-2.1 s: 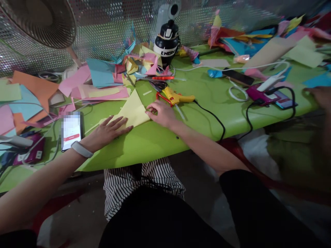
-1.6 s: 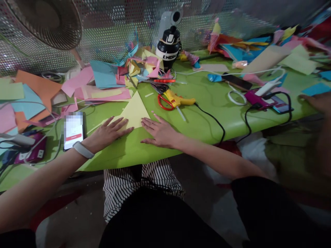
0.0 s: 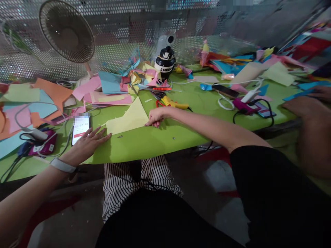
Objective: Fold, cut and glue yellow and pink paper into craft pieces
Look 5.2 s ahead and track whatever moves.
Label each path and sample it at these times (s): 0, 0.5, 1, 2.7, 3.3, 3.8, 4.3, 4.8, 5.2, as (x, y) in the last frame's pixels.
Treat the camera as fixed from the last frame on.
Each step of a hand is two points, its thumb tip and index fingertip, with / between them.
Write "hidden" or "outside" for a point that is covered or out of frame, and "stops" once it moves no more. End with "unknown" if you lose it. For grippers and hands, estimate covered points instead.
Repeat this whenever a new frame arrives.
red and black utility knife: (161, 89) (161, 89) (161, 89) (161, 89) (161, 89) (156, 88) (159, 90) (147, 112) (150, 115)
left hand: (90, 142)/(111, 135) (108, 134)/(111, 130) (143, 130)/(134, 131) (108, 137)/(94, 140) (126, 119)/(125, 123) (131, 125)/(128, 115) (127, 126)/(128, 117) (121, 126)/(127, 118) (128, 128)/(129, 118)
right hand: (144, 128)/(153, 126) (140, 129)/(150, 126) (139, 129)/(149, 127) (150, 126)/(158, 126) (160, 88)/(160, 89) (161, 93)/(161, 91) (169, 95)/(168, 94) (157, 115)/(156, 110) (164, 118)/(159, 113)

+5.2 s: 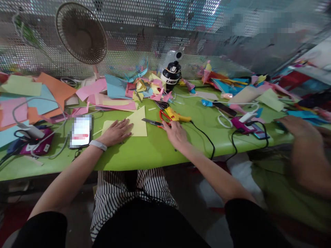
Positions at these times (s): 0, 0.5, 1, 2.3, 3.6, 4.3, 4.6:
red and black utility knife: (155, 123) (158, 125) (158, 134) (155, 137) (154, 135) (147, 136) (147, 137)
right hand: (168, 128)/(163, 123) (170, 130)/(166, 124) (164, 137)/(160, 132) (162, 140)/(158, 136) (162, 138)/(157, 134) (155, 139)/(151, 134) (155, 140)/(151, 135)

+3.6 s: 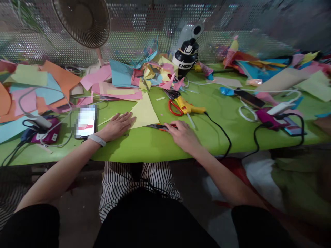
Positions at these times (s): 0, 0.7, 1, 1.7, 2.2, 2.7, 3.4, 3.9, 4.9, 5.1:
red and black utility knife: (160, 127) (152, 128) (152, 129) (151, 127) (149, 129) (147, 130) (143, 132) (142, 131) (140, 133) (140, 133)
left hand: (129, 126)/(135, 118) (130, 126)/(135, 118) (129, 126)/(135, 118) (124, 128)/(130, 120) (125, 128)/(130, 120) (124, 127)/(130, 120) (118, 129)/(127, 124) (121, 134)/(128, 124) stops
right hand: (168, 131)/(163, 125) (161, 131)/(157, 126) (161, 132)/(157, 127) (159, 130)/(155, 125) (157, 130)/(153, 126) (156, 132)/(151, 129) (152, 134)/(146, 130) (150, 134)/(146, 129) (147, 135)/(144, 130) (147, 135)/(143, 131)

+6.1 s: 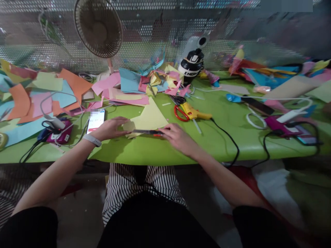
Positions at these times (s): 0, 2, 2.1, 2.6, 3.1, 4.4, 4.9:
yellow paper triangle: (151, 117) (145, 120) (145, 120) (141, 123) (145, 116) (147, 115) (149, 112)
red and black utility knife: (151, 132) (173, 109) stops
yellow paper strip: (129, 128) (126, 94) (127, 94) (131, 99) stops
left hand: (130, 133)/(130, 121) (110, 91)/(108, 86) (111, 90)/(107, 83) (147, 113)/(141, 107) (143, 110)/(142, 109) (143, 110)/(142, 114) (142, 115)/(143, 109)
right hand: (162, 136)/(155, 130) (150, 129)/(148, 118) (149, 129)/(148, 119) (150, 126)/(146, 122) (158, 112)/(154, 106) (162, 108)/(163, 112) (166, 108)/(165, 106)

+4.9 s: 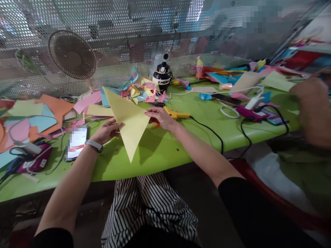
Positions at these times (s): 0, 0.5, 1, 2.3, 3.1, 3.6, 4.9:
yellow paper triangle: (130, 122) (132, 131) (136, 127) (131, 113) (129, 110) (129, 110) (138, 116)
left hand: (123, 125)/(124, 120) (122, 124)/(121, 125) (125, 123)/(125, 121) (132, 123)/(132, 121) (132, 122)/(131, 120) (133, 123)/(131, 120) (138, 129)/(139, 126)
right hand: (145, 115)/(145, 114) (148, 114)/(146, 113) (134, 127)/(134, 125) (135, 124)/(137, 130) (132, 134)/(133, 135) (132, 134)/(134, 135) (137, 120)/(137, 118)

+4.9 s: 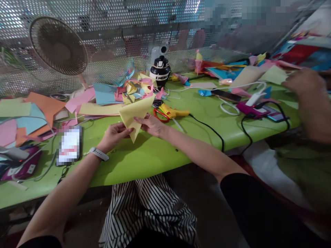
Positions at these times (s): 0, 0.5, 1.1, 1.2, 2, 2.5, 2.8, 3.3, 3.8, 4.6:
yellow paper triangle: (134, 116) (136, 119) (136, 119) (136, 119) (137, 134) (139, 138) (139, 139) (140, 138) (138, 149) (130, 151)
left hand: (134, 130)/(135, 126) (135, 134)/(136, 129) (135, 132)/(136, 129) (134, 132)/(135, 129) (131, 146)/(125, 146) (132, 148)/(127, 149) (131, 150)/(123, 150) (131, 149)/(125, 150) (131, 136)/(133, 134) (126, 130)/(127, 134)
right hand: (133, 120)/(133, 117) (144, 104)/(144, 105) (150, 97)/(148, 99) (152, 96)/(149, 97) (147, 134)/(148, 132) (144, 134)/(147, 132) (142, 134)/(148, 133) (139, 129)/(144, 132) (137, 137)/(141, 140) (139, 133)/(142, 137)

